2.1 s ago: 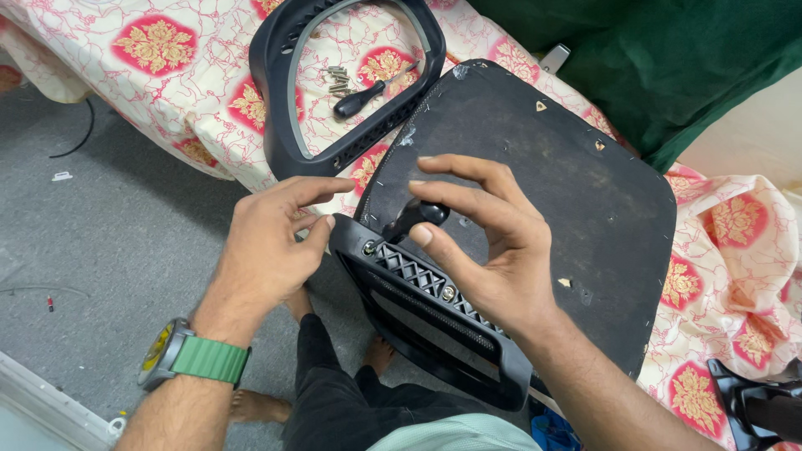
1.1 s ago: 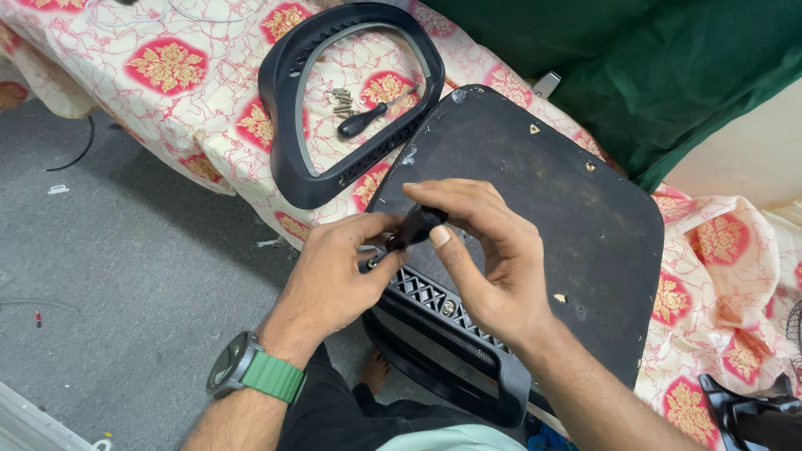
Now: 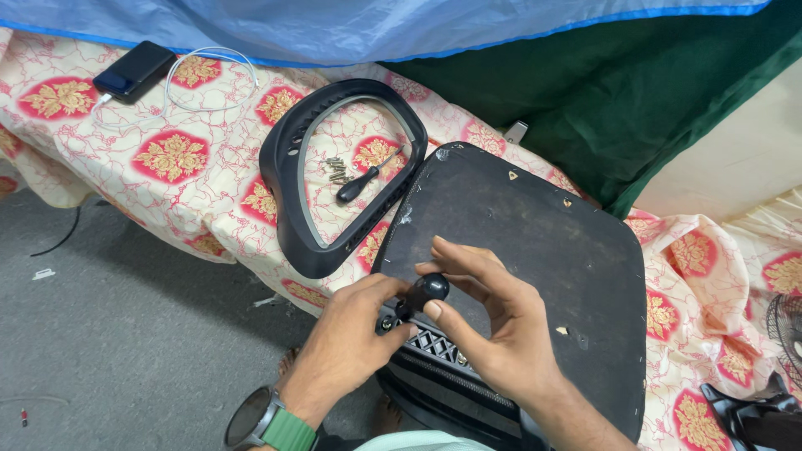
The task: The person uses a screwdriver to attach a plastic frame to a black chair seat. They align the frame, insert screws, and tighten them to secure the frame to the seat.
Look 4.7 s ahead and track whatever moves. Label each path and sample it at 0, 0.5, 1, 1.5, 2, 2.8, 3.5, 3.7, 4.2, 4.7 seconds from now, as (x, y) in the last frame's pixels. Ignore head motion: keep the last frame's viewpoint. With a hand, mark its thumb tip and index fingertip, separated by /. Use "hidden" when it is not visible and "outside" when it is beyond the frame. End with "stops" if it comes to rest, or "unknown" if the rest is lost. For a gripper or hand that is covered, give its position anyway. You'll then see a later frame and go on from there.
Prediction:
black-handled screwdriver: (420, 296) (430, 297) (432, 290) (428, 285) (430, 280) (427, 290) (425, 297) (437, 301) (427, 289) (425, 286)
left hand: (417, 329)/(414, 294) (426, 328)/(418, 295) (426, 324)/(418, 289) (365, 359)/(370, 273) (352, 335)/(365, 268) (381, 332)/(388, 301) (390, 327)/(394, 308) (394, 325)/(398, 307) (387, 322)/(394, 304) (388, 327)/(391, 307)
right hand: (432, 313)/(435, 247) (433, 311)/(442, 251) (436, 300)/(436, 253) (437, 296)/(435, 258) (442, 287)/(438, 253) (431, 309)/(429, 261) (431, 311)/(415, 257) (415, 305)/(423, 247) (428, 303)/(425, 252) (442, 293)/(436, 252)

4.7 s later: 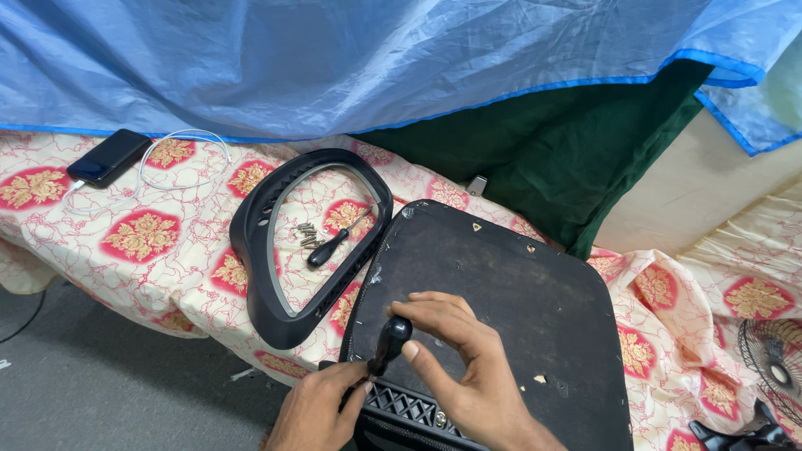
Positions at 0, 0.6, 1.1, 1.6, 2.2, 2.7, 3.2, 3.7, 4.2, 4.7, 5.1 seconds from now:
black-handled screwdriver: (388, 345) (393, 353) (399, 345) (397, 341) (395, 346) (392, 338) (395, 344) (405, 344) (400, 349) (396, 340) (402, 349)
right hand: (404, 350)/(397, 310) (392, 365)/(389, 330) (390, 357)/(393, 308) (396, 352)/(394, 304) (398, 337)/(396, 310) (399, 335)/(401, 301) (395, 341)/(393, 303) (400, 341)/(404, 294) (395, 352)/(392, 301) (404, 342)/(396, 307) (396, 345)/(397, 312)

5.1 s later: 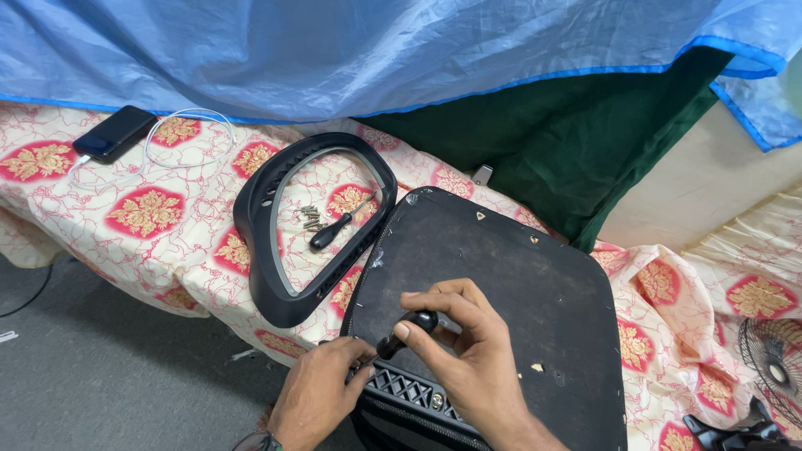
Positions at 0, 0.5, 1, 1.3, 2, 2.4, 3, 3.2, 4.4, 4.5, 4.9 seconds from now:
black-handled screwdriver: (405, 333) (399, 335) (405, 331) (407, 325) (390, 335) (387, 334) (389, 325) (390, 327) (426, 313) (428, 310) (426, 317)
left hand: (370, 368)/(371, 348) (368, 371)/(362, 340) (364, 388)/(356, 341) (365, 386)/(357, 343) (360, 369)/(358, 355) (360, 368)/(357, 357) (362, 369)/(354, 357) (364, 371)/(354, 359) (365, 372)/(350, 359) (362, 374)/(355, 357) (364, 366)/(352, 352)
right hand: (399, 329)/(402, 296) (402, 328)/(399, 299) (413, 326)/(412, 290) (422, 318)/(417, 272) (390, 352)/(386, 308) (391, 344)/(384, 300) (401, 329)/(391, 288) (395, 332)/(392, 292) (447, 311)/(443, 278) (449, 310)/(445, 278) (445, 316)/(444, 284)

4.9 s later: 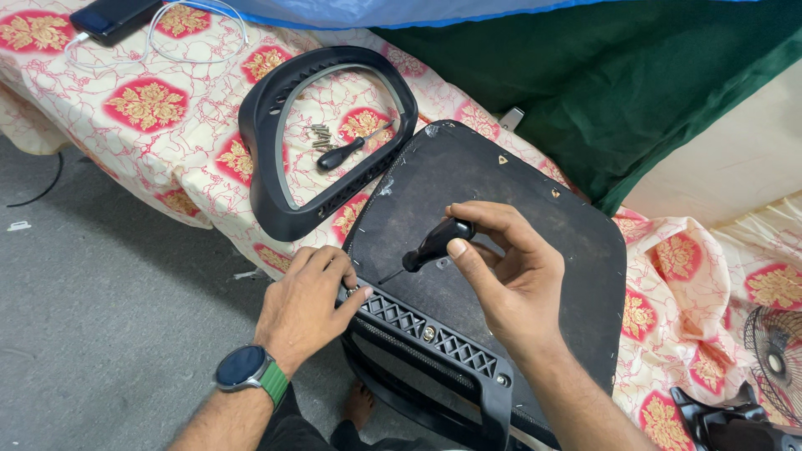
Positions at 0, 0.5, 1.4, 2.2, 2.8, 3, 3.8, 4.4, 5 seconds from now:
black-handled screwdriver: (432, 247) (432, 247) (432, 249) (433, 249) (437, 246) (443, 246) (474, 247) stops
right hand: (452, 248)/(456, 213) (451, 248)/(455, 213) (454, 249)/(457, 215) (452, 251)/(455, 217) (457, 248)/(461, 213) (462, 249)/(466, 214) (493, 251)/(498, 219) stops

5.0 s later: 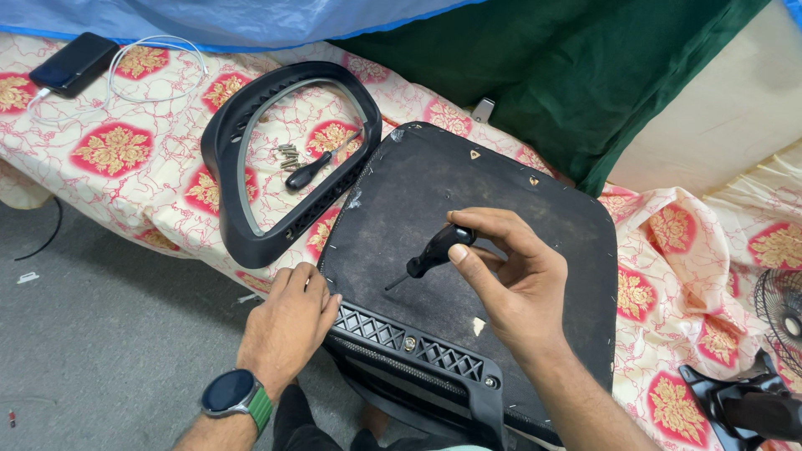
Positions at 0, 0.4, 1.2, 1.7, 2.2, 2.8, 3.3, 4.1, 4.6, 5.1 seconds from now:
black-handled screwdriver: (434, 253) (434, 241) (417, 197) (428, 203) (460, 215) (454, 209) (413, 169) (421, 162) (459, 203) (492, 237)
left hand: (341, 300)/(320, 289) (328, 317)/(337, 301) (343, 325)/(334, 312) (343, 255)/(339, 264) (341, 263)/(337, 270) (293, 198)/(291, 187) (297, 182)/(291, 177) (292, 169)/(295, 160) (346, 211)/(342, 189) (378, 318)/(368, 267)
right hand: (453, 253)/(457, 220) (452, 242)/(457, 210) (436, 203)/(448, 172) (449, 205)/(460, 175) (480, 216)/(489, 186) (475, 209)/(486, 180) (438, 165)/(456, 134) (454, 149)/(463, 142) (496, 185)/(510, 175) (530, 216)/(544, 202)

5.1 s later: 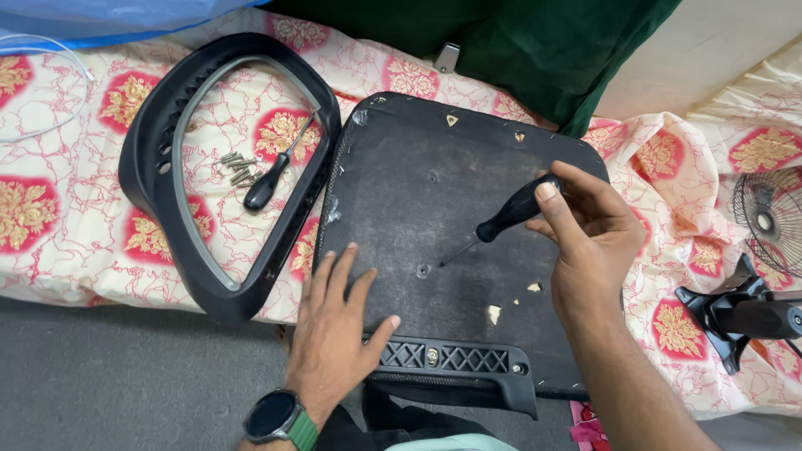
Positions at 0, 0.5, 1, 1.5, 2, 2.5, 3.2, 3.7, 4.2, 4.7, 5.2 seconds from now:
black-handled screwdriver: (504, 218) (515, 266) (516, 312) (497, 326) (496, 335) (511, 367) (506, 372) (503, 371) (519, 352) (520, 390) (505, 341)
left hand: (395, 321)/(370, 268) (428, 393)/(440, 324) (437, 386)/(441, 328) (438, 390)/(443, 332) (438, 390)/(442, 332) (436, 391)/(443, 332) (435, 389)/(443, 335) (433, 389)/(443, 333) (433, 387)/(438, 330) stops
right hand: (544, 191)/(556, 169) (549, 240)/(555, 211) (552, 289)/(546, 262) (530, 311)/(522, 286) (524, 325)/(514, 299) (511, 391)/(514, 358) (508, 389)/(518, 345) (506, 387)/(512, 341) (529, 358)/(517, 342) (521, 365)/(514, 403) (546, 276)/(512, 331)

